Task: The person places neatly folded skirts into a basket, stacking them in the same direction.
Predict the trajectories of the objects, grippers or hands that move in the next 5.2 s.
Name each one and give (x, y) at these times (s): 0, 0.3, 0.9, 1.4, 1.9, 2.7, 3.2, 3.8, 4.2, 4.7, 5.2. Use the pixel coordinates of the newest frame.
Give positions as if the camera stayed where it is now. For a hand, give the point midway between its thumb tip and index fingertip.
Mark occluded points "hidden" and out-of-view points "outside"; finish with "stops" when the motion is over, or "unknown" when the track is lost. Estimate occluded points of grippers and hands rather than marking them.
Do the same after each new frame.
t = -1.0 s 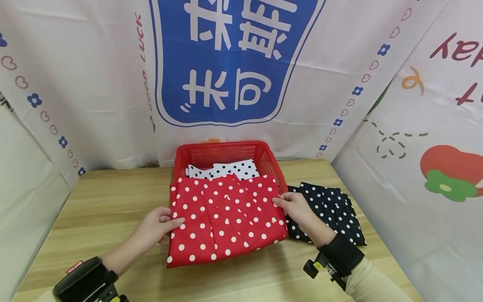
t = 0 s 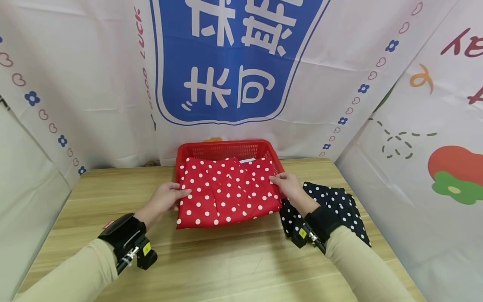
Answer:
red polka dot skirt: (228, 191) (228, 183) (227, 174) (226, 167) (229, 173) (228, 182) stops
left hand: (181, 189) (182, 181) (182, 170) (184, 167) (188, 171) (190, 177) (195, 177) (189, 187) (190, 200) (192, 218) (187, 233)
right hand: (265, 177) (263, 169) (259, 163) (259, 161) (260, 168) (258, 171) (259, 171) (254, 177) (252, 190) (251, 202) (261, 213)

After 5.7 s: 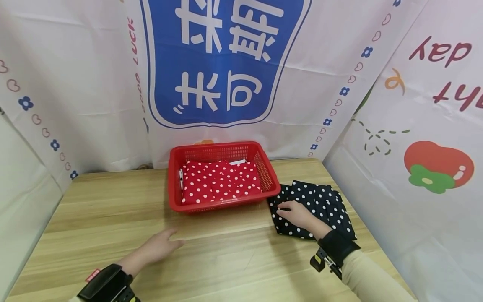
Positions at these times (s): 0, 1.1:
left hand: (176, 234) (170, 243)
right hand: (271, 209) (292, 220)

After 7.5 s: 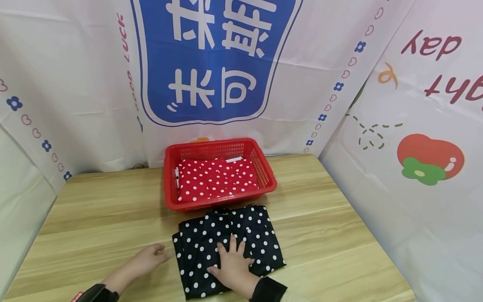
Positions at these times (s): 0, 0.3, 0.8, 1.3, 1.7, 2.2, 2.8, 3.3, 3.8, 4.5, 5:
left hand: (161, 250) (162, 250) (164, 248) (168, 252) (179, 257) (179, 255) (173, 257) (169, 257) (166, 256) (162, 254) (157, 242)
right hand: (207, 255) (205, 255) (234, 226) (262, 225) (259, 231) (256, 233) (256, 236) (258, 235) (261, 233) (266, 229) (267, 221)

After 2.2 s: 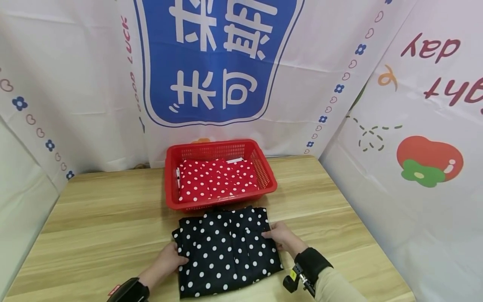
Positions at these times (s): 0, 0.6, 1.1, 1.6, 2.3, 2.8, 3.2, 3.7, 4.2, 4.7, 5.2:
black polka dot skirt: (226, 249) (224, 254) (224, 254) (223, 253) (224, 251) (222, 244) (220, 227) (219, 218) (219, 205) (223, 193) (222, 186)
left hand: (180, 255) (173, 256) (170, 256) (166, 255) (163, 253) (158, 241) (158, 230) (160, 219) (165, 207) (169, 193) (170, 185)
right hand: (257, 234) (256, 236) (258, 236) (261, 233) (266, 229) (267, 221) (262, 208) (260, 200) (256, 190) (255, 179) (254, 172)

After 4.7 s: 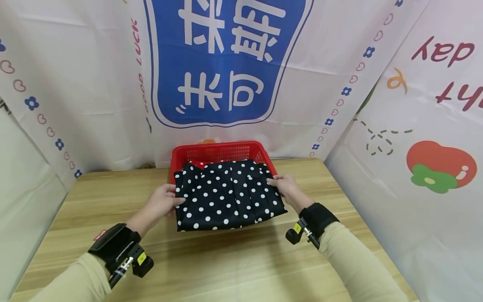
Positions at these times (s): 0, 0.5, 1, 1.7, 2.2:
black polka dot skirt: (228, 195) (227, 188) (227, 184) (227, 178) (223, 174)
left hand: (175, 193) (175, 186) (177, 184) (177, 175) (175, 170)
right hand: (261, 181) (259, 174) (258, 170) (257, 166) (253, 163)

